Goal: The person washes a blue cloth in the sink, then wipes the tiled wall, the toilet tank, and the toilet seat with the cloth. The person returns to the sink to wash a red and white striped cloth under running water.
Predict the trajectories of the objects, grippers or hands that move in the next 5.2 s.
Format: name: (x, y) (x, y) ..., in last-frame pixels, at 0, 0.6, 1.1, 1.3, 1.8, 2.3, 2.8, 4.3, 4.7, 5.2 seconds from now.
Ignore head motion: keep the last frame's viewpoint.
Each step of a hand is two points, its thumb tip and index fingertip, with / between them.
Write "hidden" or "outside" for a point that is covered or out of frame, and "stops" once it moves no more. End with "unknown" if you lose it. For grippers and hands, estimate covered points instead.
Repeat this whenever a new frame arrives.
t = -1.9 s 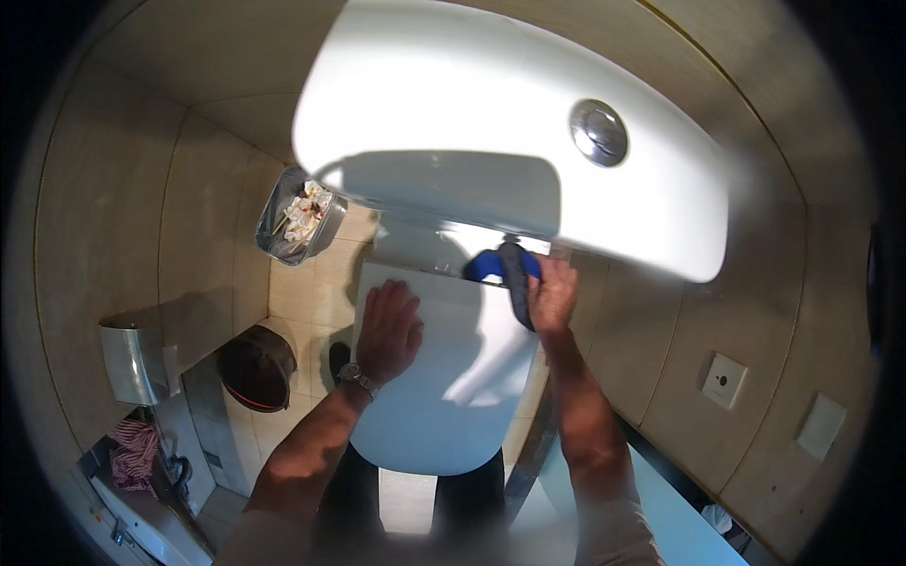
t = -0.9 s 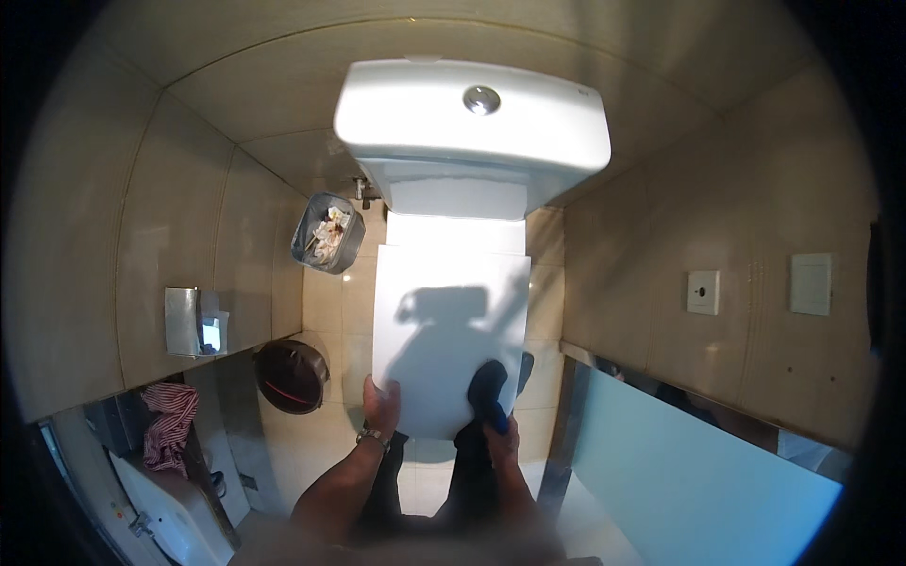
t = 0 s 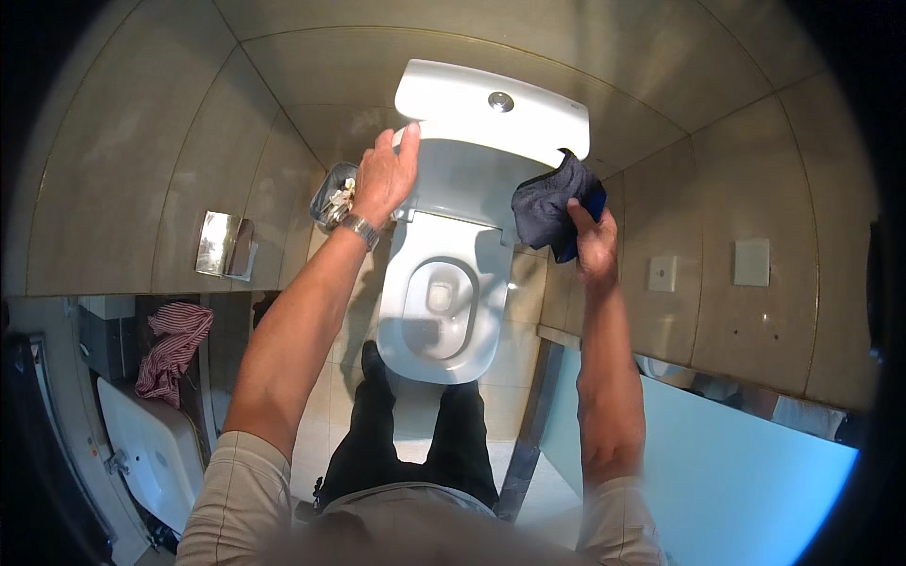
blue and gray cloth: (558, 207) (458, 290) (389, 262) (386, 321) (484, 337) (401, 256) (497, 330) (520, 288) (420, 275) (404, 341)
white toilet lid: (463, 177) (481, 168) stops
white toilet seat: (443, 301) (443, 301) (443, 301) (443, 301) (443, 301) (443, 301) (446, 307) (480, 180) stops
left hand: (415, 132)/(387, 135) (392, 207)/(375, 194) (379, 294)/(370, 283) (389, 316)/(373, 297) (413, 302)/(407, 274) (406, 299)/(398, 273) (394, 355)/(375, 340) (420, 147)/(387, 144) (392, 223)/(368, 200) (393, 313)/(377, 294)
right hand: (577, 205)/(574, 189) (465, 281)/(469, 271) (388, 285)/(393, 261) (388, 351)/(389, 330) (487, 351)/(497, 329) (416, 264)/(411, 242) (497, 344)/(508, 339) (523, 292)/(537, 276) (421, 275)/(437, 257) (395, 359)/(394, 341)

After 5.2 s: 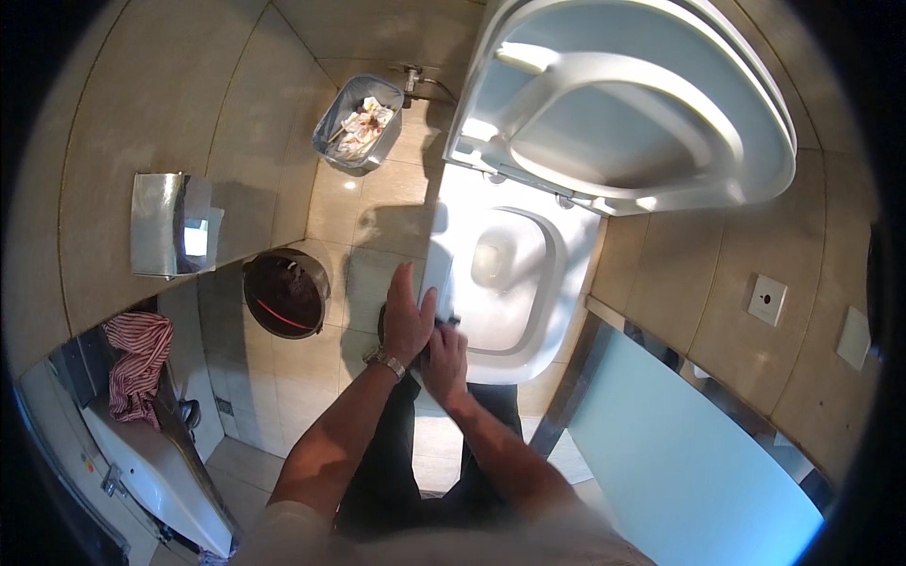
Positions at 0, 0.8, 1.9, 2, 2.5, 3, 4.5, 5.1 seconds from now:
blue and gray cloth: (442, 327) (571, 212) (685, 263) (775, 251) hidden (684, 412) (513, 475) outside
white toilet lid: (626, 113) (626, 113) (626, 113) (626, 113) (624, 116) (541, 292) (504, 236) (504, 236)
white toilet seat: (620, 130) (620, 130) (620, 130) (620, 130) (646, 144) hidden hidden hidden
left hand: (432, 293)/(409, 264) (438, 279)/(419, 251) (425, 175)/(382, 144) (448, 85)/(388, 47) outside (451, 338)/(431, 304) (471, 383)/(479, 358) (522, 447)/(535, 423)
right hand: (428, 348)/(429, 327) (543, 229)/(563, 207) (660, 262)/(671, 251) (724, 245)/(738, 232) (767, 172)/(778, 161) (630, 384)/(641, 356) (470, 422)/(484, 385) (529, 451)/(578, 405)

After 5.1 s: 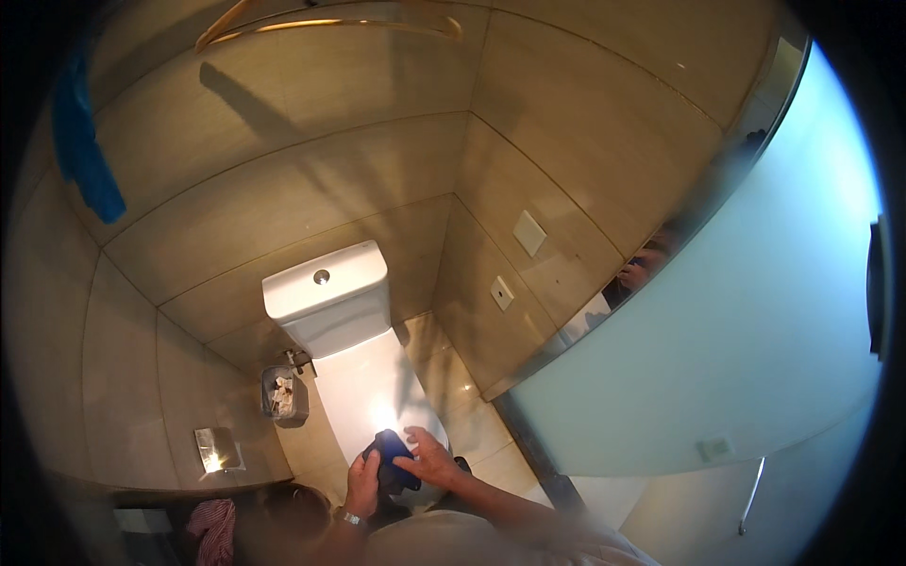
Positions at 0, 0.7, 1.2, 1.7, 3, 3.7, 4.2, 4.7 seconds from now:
blue and gray cloth: (392, 460) (398, 498) (340, 526) (348, 400) (283, 299) stops
red and white striped cloth: (212, 531) (212, 531) (212, 531) (212, 531) (212, 531) (218, 496) outside outside
left hand: (373, 453)/(383, 447) (384, 490)/(396, 484) (325, 536)/(316, 529) outside outside outside outside unknown
right hand: (395, 461)/(403, 431) (403, 507)/(382, 472) (340, 501)/(346, 500) (365, 369)/(374, 366) (261, 537)/(248, 531) (246, 534)/(237, 529) outside outside

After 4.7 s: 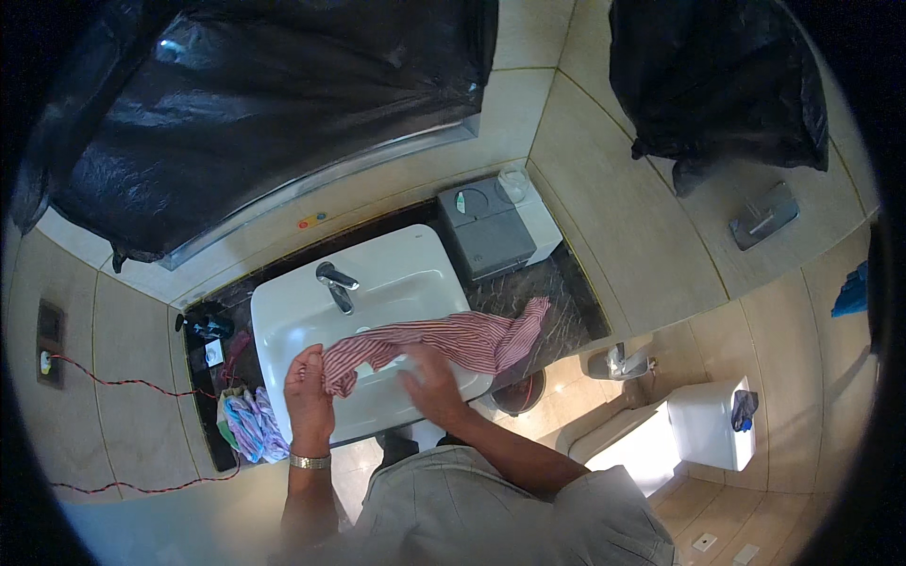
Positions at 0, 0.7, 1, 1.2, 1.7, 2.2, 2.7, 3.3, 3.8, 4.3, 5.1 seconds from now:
red and white striped cloth: (439, 341) (341, 357) (356, 352) (363, 346) (379, 357) (381, 351) (341, 358) (366, 358) (340, 345) (356, 350) (356, 342)
left hand: (313, 357)/(322, 348) (258, 351)/(253, 338) (301, 359)/(289, 346) (337, 365)/(321, 342) (358, 381)/(347, 359) (357, 368)/(354, 368) (364, 370)/(354, 352) (361, 360)/(368, 356) (332, 352)/(351, 351) (349, 352)/(356, 348) (365, 371)/(353, 363)
right hand: (403, 375)/(405, 349) (406, 332)/(401, 312) (405, 322)/(410, 302) (403, 335)/(411, 308) (374, 365)/(373, 356) (373, 361)/(376, 350) (369, 361)/(372, 349) (382, 351)/(378, 343) (330, 363)/(342, 366) (370, 347)/(373, 341) (326, 367)/(336, 369)

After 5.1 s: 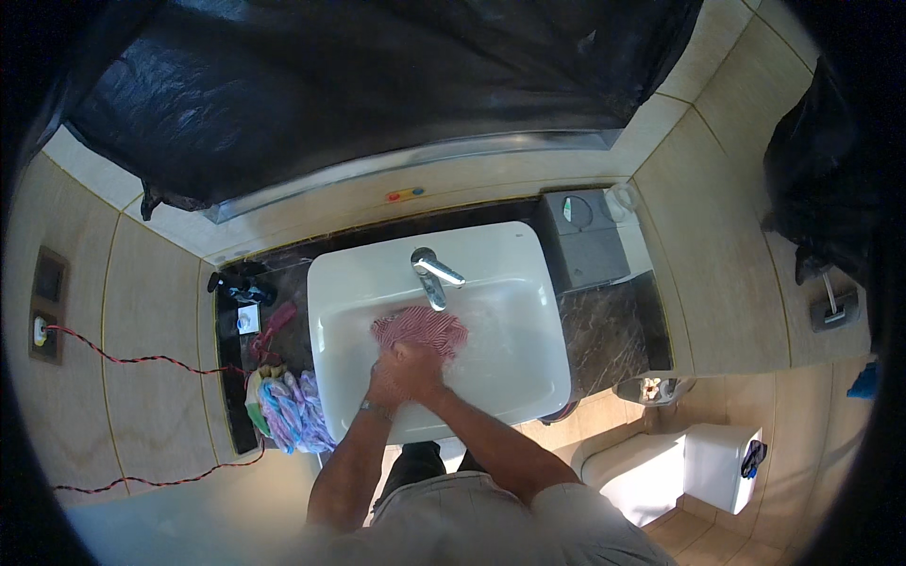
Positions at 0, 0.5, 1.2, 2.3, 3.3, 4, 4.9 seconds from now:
red and white striped cloth: (419, 334) (421, 342) (422, 349) (431, 345) (426, 357) (456, 352) (450, 353)
left hand: (420, 365)/(405, 353) (398, 354)/(402, 349) (409, 347)/(413, 337) (398, 345)/(409, 336) (402, 358)/(410, 325) (379, 362)/(378, 321) (336, 349)/(358, 345)
right hand: (384, 358)/(394, 362) (451, 331)/(463, 322) (427, 336)/(433, 332) (456, 340)/(460, 337) (463, 365)/(461, 360) (544, 309)/(526, 308) (572, 310)/(566, 310)

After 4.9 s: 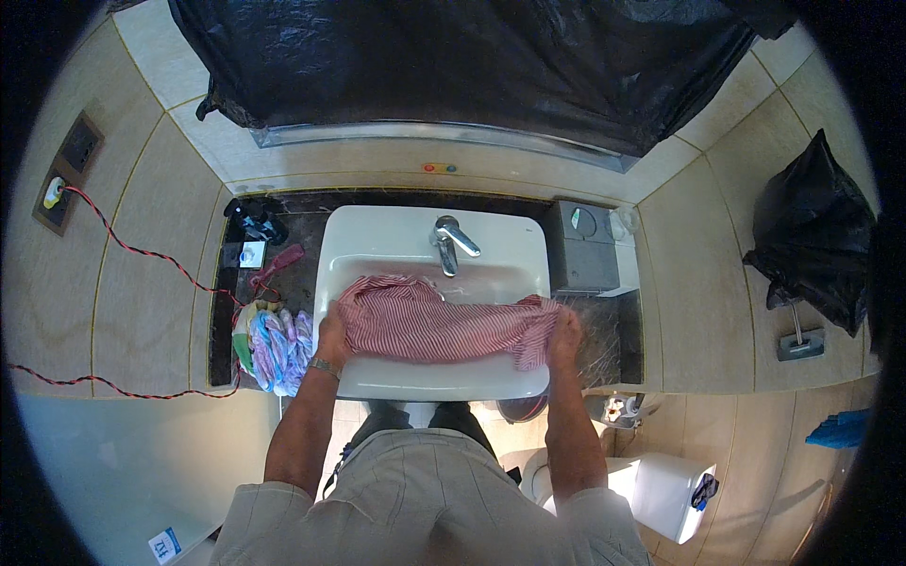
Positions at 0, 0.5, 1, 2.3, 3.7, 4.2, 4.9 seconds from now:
red and white striped cloth: (443, 325) (420, 324) (406, 308) (428, 321) (423, 318) (427, 325) (410, 322)
left hand: (334, 300)/(355, 302) (378, 315)/(386, 316) (400, 320)/(414, 317) (404, 321)/(411, 320) (412, 352)/(426, 344) (368, 332)/(372, 313) (372, 306)/(394, 304)
right hand: (561, 309)/(555, 309) (454, 316)/(475, 297) (380, 326)/(396, 328) (446, 319)/(450, 315) (432, 299)/(425, 293) (463, 336)/(487, 313) (362, 333)/(373, 335)

